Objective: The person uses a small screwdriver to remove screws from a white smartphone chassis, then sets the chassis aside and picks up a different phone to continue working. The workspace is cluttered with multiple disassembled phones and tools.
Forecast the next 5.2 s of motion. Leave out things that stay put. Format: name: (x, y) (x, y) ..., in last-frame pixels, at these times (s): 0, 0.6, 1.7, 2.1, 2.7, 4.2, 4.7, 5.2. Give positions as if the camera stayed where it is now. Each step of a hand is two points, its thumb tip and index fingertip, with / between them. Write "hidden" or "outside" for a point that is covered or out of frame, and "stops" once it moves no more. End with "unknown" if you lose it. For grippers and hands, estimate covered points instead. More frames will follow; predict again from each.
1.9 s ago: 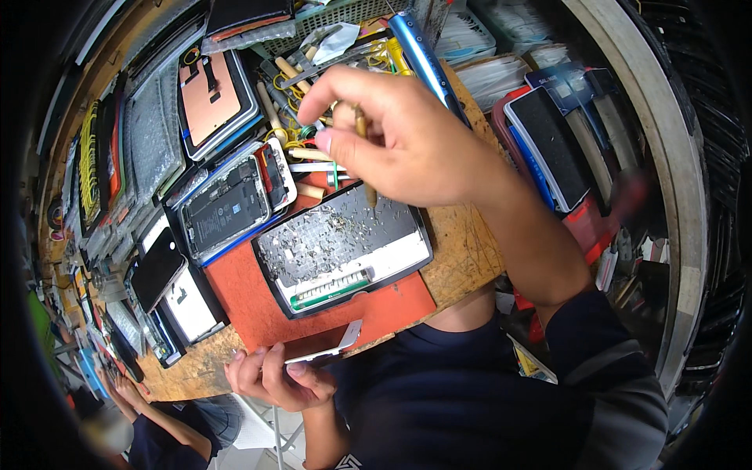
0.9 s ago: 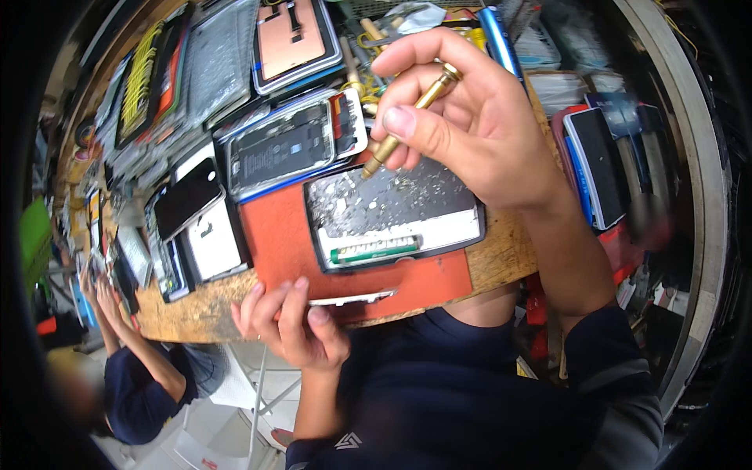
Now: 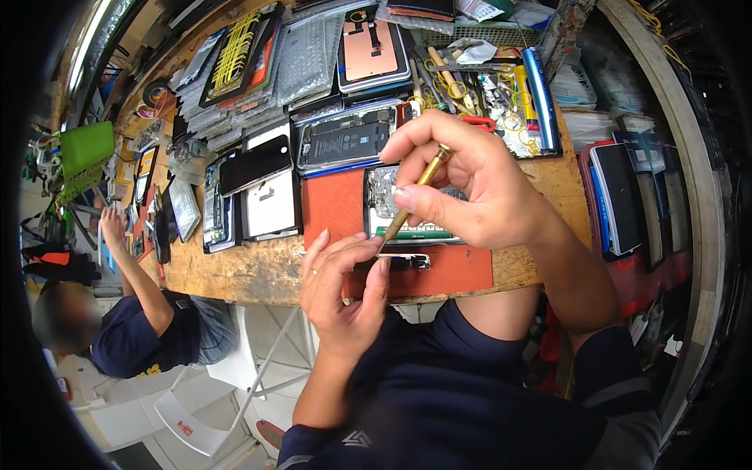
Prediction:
brass precision screwdriver: (414, 196) (412, 201) (434, 221) hidden hidden (466, 168) hidden hidden
white phone screen chassis: (374, 261) (373, 264) (364, 264) (365, 261) (363, 261) (374, 247) (371, 248) (365, 277)
left hand: (379, 258)/(372, 251) (374, 260)/(373, 259) (397, 273)/(389, 262) (397, 270)/(391, 259) (402, 268)/(393, 257) (400, 225)/(396, 223) (395, 226)/(392, 211) (398, 288)/(400, 268)
right hand: (400, 198)/(384, 157) (397, 211)/(381, 167) (420, 228)/(384, 203) (409, 253)/(386, 234) (409, 272)/(388, 249) (472, 137)/(472, 135) (487, 320)/(450, 317) outside

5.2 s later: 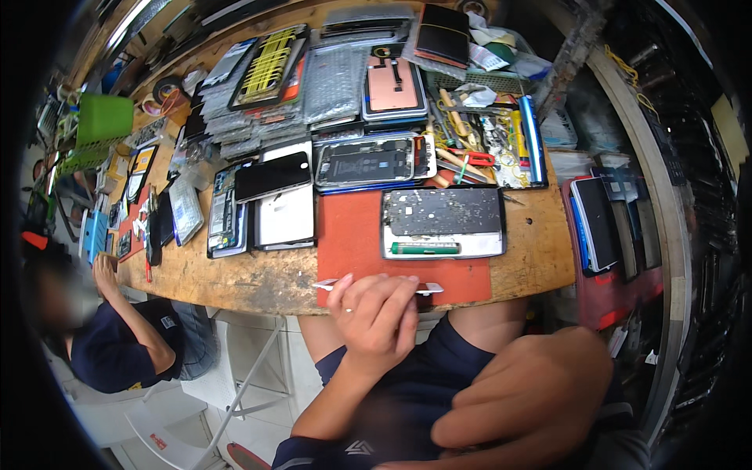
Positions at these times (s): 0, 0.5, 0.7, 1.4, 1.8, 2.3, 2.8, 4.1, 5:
brass precision screwdriver: hidden hidden hidden hidden hidden hidden hidden (279, 140) (324, 187)
white phone screen chassis: (378, 288) (364, 288) (358, 287) (355, 274) (385, 275) (375, 273) (377, 275) (345, 268) (353, 263)
left hand: (408, 299)/(414, 279) (377, 297)/(386, 285) (321, 283)/(325, 275) (334, 272)/(330, 251) (339, 269)/(340, 266) (334, 268)/(334, 269) (397, 287)/(397, 265) (317, 261)/(314, 254) (301, 236)/(297, 229)
right hand: (472, 453)/(423, 468) (459, 284)/(446, 235) (401, 318)/(393, 269) (408, 290)/(415, 282) (435, 288)/(442, 266) (431, 285)/(435, 278) (431, 285)/(432, 276) (281, 136)/(274, 128) (321, 183)/(318, 164)

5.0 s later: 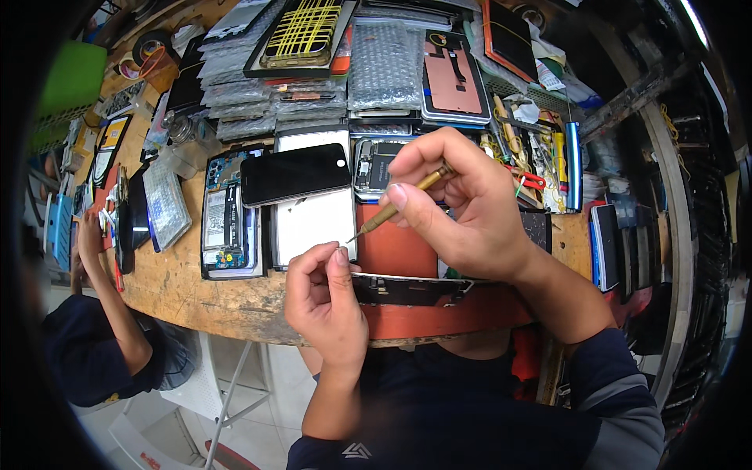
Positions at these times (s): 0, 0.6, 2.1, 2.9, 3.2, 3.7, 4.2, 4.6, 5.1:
brass precision screwdriver: (399, 203) (408, 224) (400, 270) hidden hidden hidden hidden hidden (558, 289)
white phone screen chassis: (405, 288) (401, 286) (382, 302) (420, 308) (421, 307) (417, 321) (421, 316) (422, 317) (423, 277)
left hand: (338, 252)/(331, 242) (351, 263)/(342, 259) (350, 289)/(343, 282) (433, 310)/(431, 302) (432, 309)/(429, 303) (433, 309)/(430, 305) (436, 305)/(431, 301) (437, 306)/(431, 299) (400, 287)/(408, 278)
right hand: (395, 197)/(393, 170) (414, 226)/(399, 198) (401, 273)/(386, 255) (504, 303)/(501, 291) (491, 311)/(486, 305) (476, 337)/(477, 323) (491, 326)/(491, 314) (493, 326)/(493, 316) (538, 289)/(530, 262)

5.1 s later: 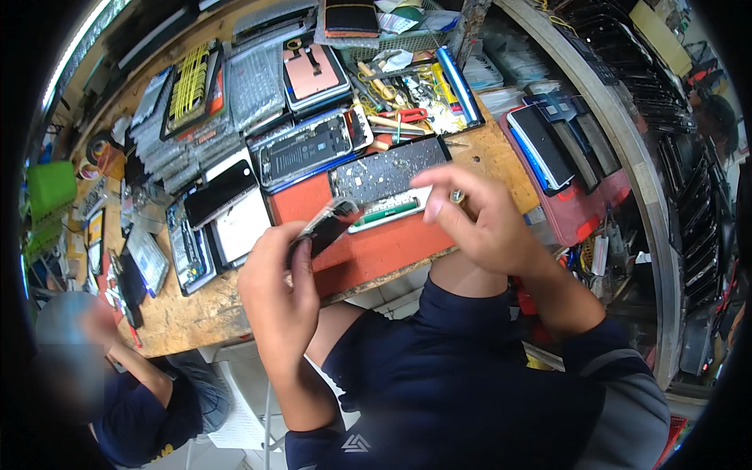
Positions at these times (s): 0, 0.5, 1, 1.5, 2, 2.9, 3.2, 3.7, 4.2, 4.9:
brass precision screwdriver: (457, 197) (464, 218) (481, 219) (474, 223) (507, 218) (495, 226) (494, 212) (492, 188) (487, 186) (481, 186)
white phone screen chassis: (320, 233) (378, 198) (404, 175) (391, 175) (503, 125) (461, 151) (448, 155) (433, 162) (425, 163) (424, 163)
black tray of tiny screws: (391, 183) (391, 183) (391, 183) (391, 183) (396, 183) (345, 254) stops
left hand: (303, 247)/(306, 237) (329, 214)/(326, 182) (371, 222)/(352, 189) (371, 226)/(349, 193) (348, 213)/(336, 173) (288, 286)/(279, 283) (285, 293)/(269, 277) (288, 300)/(267, 279) (280, 295)/(273, 287) (309, 281)/(306, 272)
right hand: (431, 205)/(414, 184) (442, 219)/(424, 231) (455, 219)/(442, 217) (448, 222)/(438, 207) (507, 165)/(501, 161) (499, 180)/(490, 173) (492, 182)/(485, 174) (475, 187)/(470, 178) (466, 188)/(463, 178) (461, 194)/(457, 182)

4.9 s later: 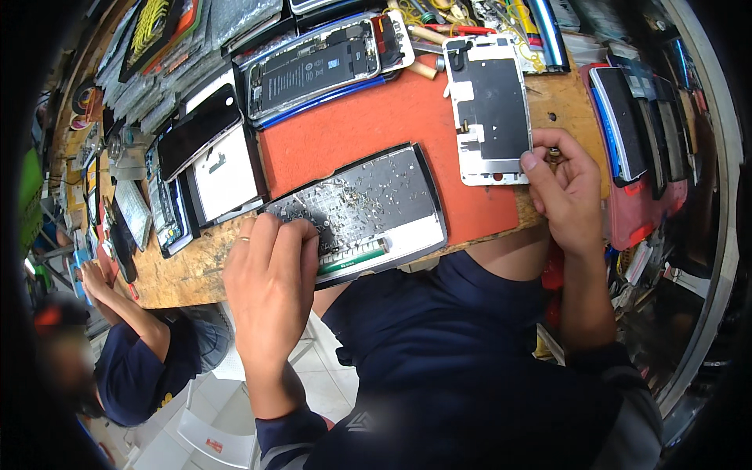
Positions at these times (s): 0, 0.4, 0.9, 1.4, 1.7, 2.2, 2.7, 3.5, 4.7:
brass precision screwdriver: (552, 156) (554, 158) (553, 155) (553, 157) (566, 146) hidden hidden hidden hidden
black tray of tiny screws: (356, 216) (356, 216) (356, 216) (356, 216) (356, 213) (369, 222) (124, 295) hidden hidden
left hand: (307, 246)/(303, 237) (174, 198)/(182, 208) (186, 109)/(184, 111) (174, 190)/(187, 197) (275, 244)/(258, 225) (299, 260)/(299, 224) (141, 349)/(132, 319) (95, 160)/(91, 162) (146, 243)/(140, 234)
right hand: (524, 159)/(522, 141) (527, 161)/(523, 141) (528, 155)/(523, 139) (528, 157)/(522, 135) (551, 140)/(559, 111) (458, 235)/(459, 194) (328, 307)/(310, 282) (306, 290)/(301, 274) (452, 6)/outside

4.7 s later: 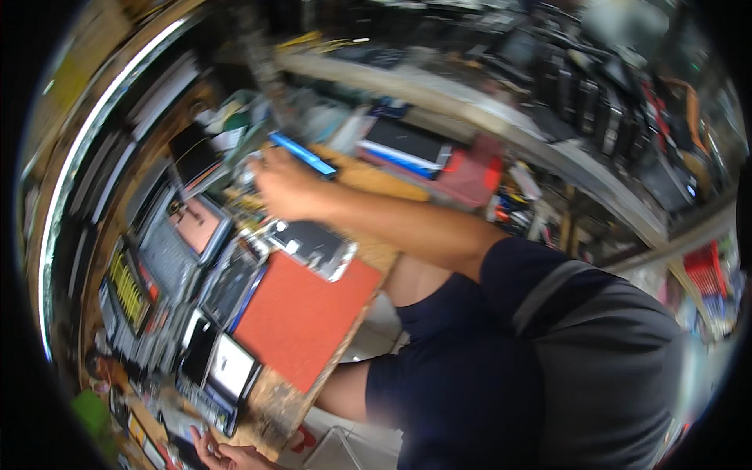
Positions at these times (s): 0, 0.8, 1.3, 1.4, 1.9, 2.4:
left hand: (211, 441)/(204, 439) (320, 338)/(323, 326) (338, 335)/(338, 322) (335, 340)/(336, 325) (339, 347)/(340, 335) (341, 392)/(330, 385)
right hand: (265, 199)/(257, 168) (509, 184)/(517, 153) (361, 215)/(356, 192) (349, 237)/(347, 219) (399, 330)/(387, 314) (406, 274)/(394, 242)

